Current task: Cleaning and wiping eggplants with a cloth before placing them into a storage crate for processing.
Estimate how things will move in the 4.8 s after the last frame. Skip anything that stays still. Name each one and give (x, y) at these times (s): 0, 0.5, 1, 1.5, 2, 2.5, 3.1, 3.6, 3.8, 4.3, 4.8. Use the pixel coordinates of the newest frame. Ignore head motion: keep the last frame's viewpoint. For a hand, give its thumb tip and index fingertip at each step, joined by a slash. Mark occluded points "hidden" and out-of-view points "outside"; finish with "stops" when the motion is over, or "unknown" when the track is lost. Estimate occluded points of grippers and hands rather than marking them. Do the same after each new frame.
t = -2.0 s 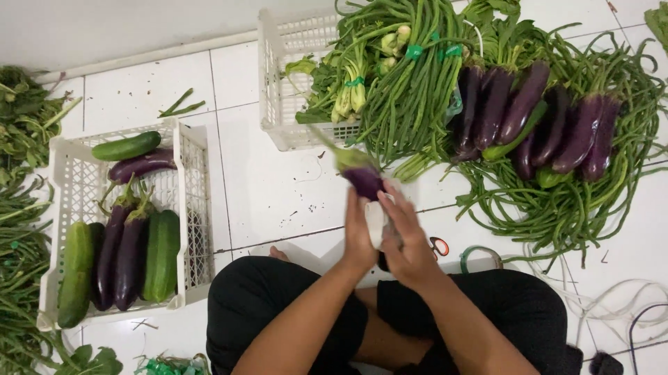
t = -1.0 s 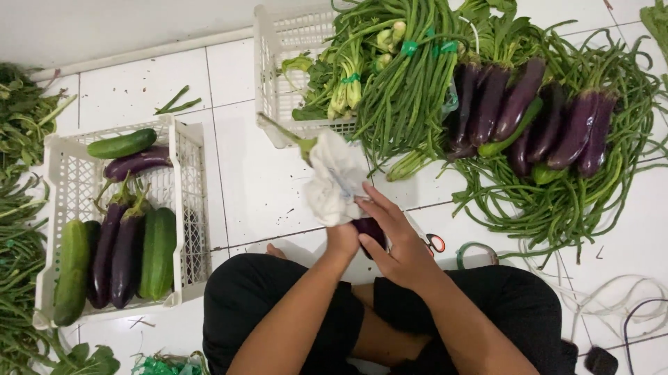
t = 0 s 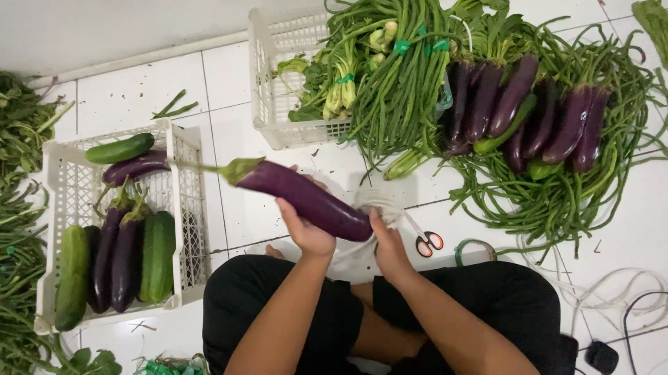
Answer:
long purple eggplant: (303, 196) (352, 193) (392, 189) (328, 185) (360, 189) (409, 211) (332, 192) (407, 213) (363, 206) (73, 266) (87, 241)
white wiping cloth: (374, 217) (386, 212) (381, 218) (401, 201) (395, 204) (440, 200) (381, 207) (439, 199) (409, 204) (318, 242) (333, 240)
left hand: (279, 200)/(296, 169) (353, 202)/(353, 187) (379, 205)/(372, 177) (306, 189)/(304, 164) (386, 199)/(359, 178) (419, 229)/(409, 193) (354, 195)/(318, 176) (412, 236)/(400, 187) (363, 203)/(365, 185) (41, 286)/(12, 259) (94, 254)/(73, 243)
right hand: (374, 213)/(365, 209) (371, 239)/(369, 212) (377, 235)/(373, 191) (405, 205)/(399, 206) (389, 204)/(380, 207) (452, 201)/(439, 162) (383, 199)/(372, 199) (471, 199)/(427, 184) (395, 215)/(406, 219) (322, 242)/(343, 276) (339, 244)/(347, 258)

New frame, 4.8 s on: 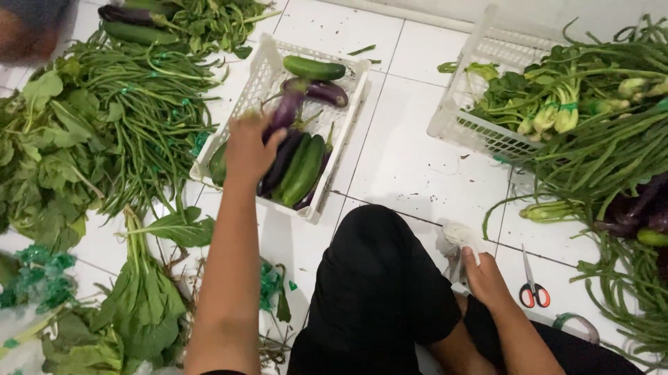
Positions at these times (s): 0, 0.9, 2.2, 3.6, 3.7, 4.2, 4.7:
long purple eggplant: (280, 120) (303, 134) stops
long purple eggplant: outside outside outside (575, 251) (590, 271) (586, 213) (590, 225)
white wiping cloth: (459, 244) (667, 315) outside (621, 254) (650, 262) (598, 250) (617, 257)
left hand: (281, 134)/(271, 116) outside (658, 304)/(659, 259) (607, 271)/(605, 239) (632, 295)/(617, 259) (602, 205)/(635, 201) (607, 237)/(630, 206)
right hand: (467, 250)/(460, 267) outside/(654, 318) outside (586, 265)/(646, 250) (630, 276)/outside (576, 281)/(591, 253) (585, 279)/(637, 256)

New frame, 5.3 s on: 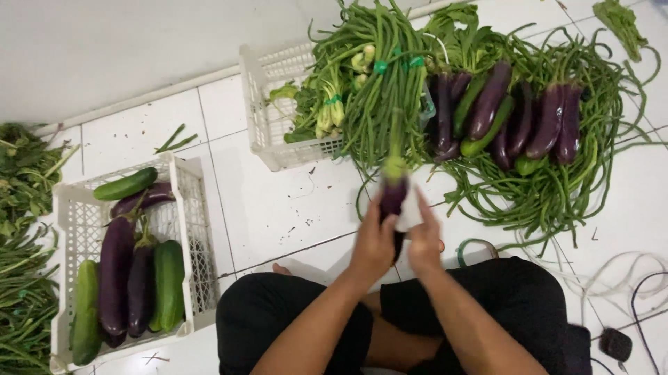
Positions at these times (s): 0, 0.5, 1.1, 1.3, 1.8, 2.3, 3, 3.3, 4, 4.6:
long purple eggplant: (392, 214) (400, 210) (321, 201) (308, 208) (360, 206) (411, 218) (416, 225) (354, 196) (364, 206) (405, 212)
white wiping cloth: (411, 211) (419, 183) (361, 222) (366, 242) (384, 242) (443, 211) (456, 214) (374, 226) (377, 231) (410, 213)
left hand: (394, 214)/(385, 189) (404, 219)/(392, 193) (312, 207)/(298, 183) (304, 219)/(278, 195) (368, 217)/(346, 188) (408, 235)/(401, 204) (414, 240)/(407, 207) (346, 205)/(339, 178) (361, 207)/(353, 184) (400, 233)/(394, 202)
right hand: (413, 216)/(416, 194) (421, 192)/(427, 165) (367, 234)/(353, 221) (370, 232)/(351, 227) (386, 212)/(363, 233) (428, 211)/(446, 212) (442, 206)/(450, 202) (370, 248)/(359, 238) (377, 232)/(375, 232) (416, 211)/(429, 172)

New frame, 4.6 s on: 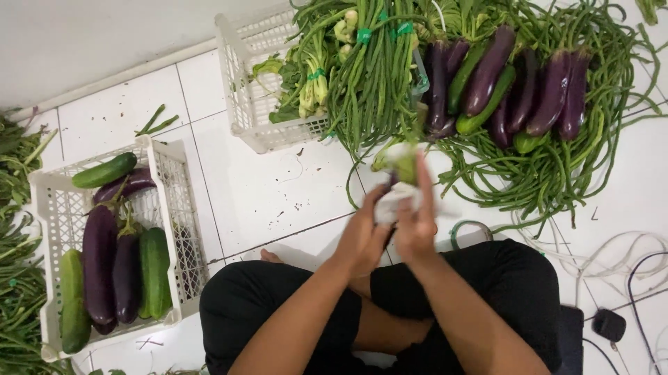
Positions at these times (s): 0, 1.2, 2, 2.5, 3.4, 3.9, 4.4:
long purple eggplant: (392, 198) (343, 184) (344, 180) (388, 209) (372, 203) (369, 200) (343, 190)
white wiping cloth: (397, 200) (358, 225) (356, 180) (413, 164) (367, 199) (370, 195) (352, 206)
left hand: (388, 221)/(383, 186) (345, 191)/(342, 172) (340, 192)/(335, 164) (376, 212)/(377, 173) (371, 219)/(366, 174) (372, 219)/(358, 174) (322, 186)/(322, 166)
right hand: (403, 198)/(418, 155) (353, 228)/(356, 186) (354, 222)/(365, 181) (408, 198)/(425, 166) (376, 209)/(388, 172) (376, 208)/(387, 173) (362, 223)/(352, 195)

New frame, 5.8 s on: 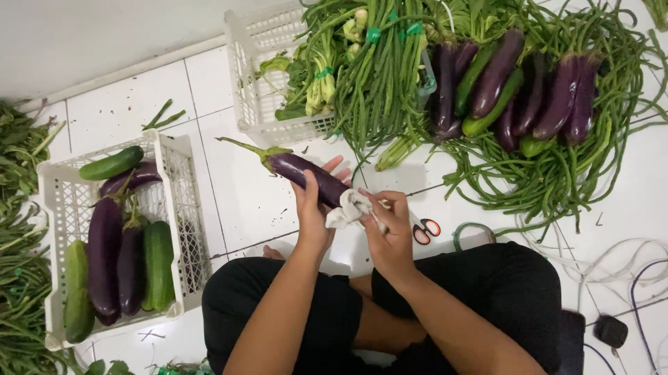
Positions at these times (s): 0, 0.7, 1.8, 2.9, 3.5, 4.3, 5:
long purple eggplant: (312, 181) (391, 215) (353, 193) (362, 209) (337, 191) (326, 191) (336, 206)
white wiping cloth: (352, 209) (412, 193) (357, 209) (367, 213) (349, 221) (335, 233) (362, 241)
left hand: (306, 171)/(304, 159) (379, 196)/(395, 186) (360, 193)/(345, 167) (366, 222)/(348, 174) (315, 180)/(324, 163) (330, 180)/(314, 159) (336, 218)/(330, 185)
right hand: (362, 212)/(361, 187) (410, 184)/(431, 156) (361, 225)/(353, 215) (366, 222)/(352, 202) (353, 237)/(338, 217) (340, 245)/(325, 215) (367, 214)/(349, 205)

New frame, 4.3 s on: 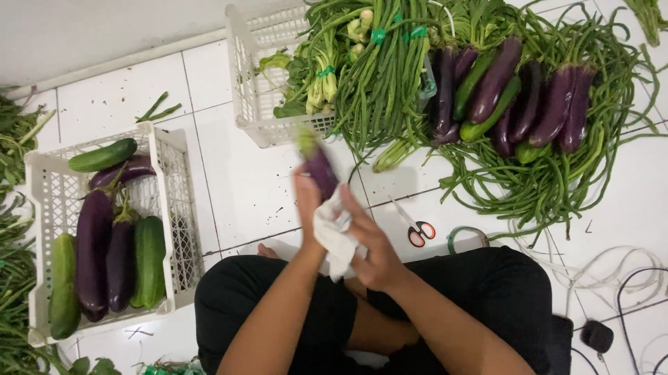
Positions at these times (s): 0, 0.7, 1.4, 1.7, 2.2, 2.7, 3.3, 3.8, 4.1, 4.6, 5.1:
long purple eggplant: (328, 193) (338, 208) (395, 212) (350, 205) (355, 203) (378, 216) (290, 188) (345, 199) (342, 192) (395, 217) (325, 193)
white wiping cloth: (336, 235) (361, 243) (422, 197) (355, 209) (366, 212) (378, 203) (328, 237) (382, 198) (363, 213) (410, 231) (347, 232)
left hand: (331, 182)/(315, 160) (338, 221)/(333, 186) (392, 208)/(402, 206) (338, 191)/(351, 174) (350, 184)/(352, 164) (373, 223)/(378, 186) (258, 191)/(281, 163) (338, 184)/(352, 178) (330, 184)/(345, 168) (399, 228)/(392, 192) (316, 193)/(306, 166)
right hand: (341, 247)/(327, 217) (367, 216)/(349, 207) (428, 205)/(441, 167) (359, 217)/(357, 186) (362, 219)/(377, 177) (372, 216)/(379, 175) (345, 221)/(346, 232) (434, 204)/(387, 175) (355, 220)/(366, 192) (422, 214)/(437, 175) (346, 226)/(336, 203)

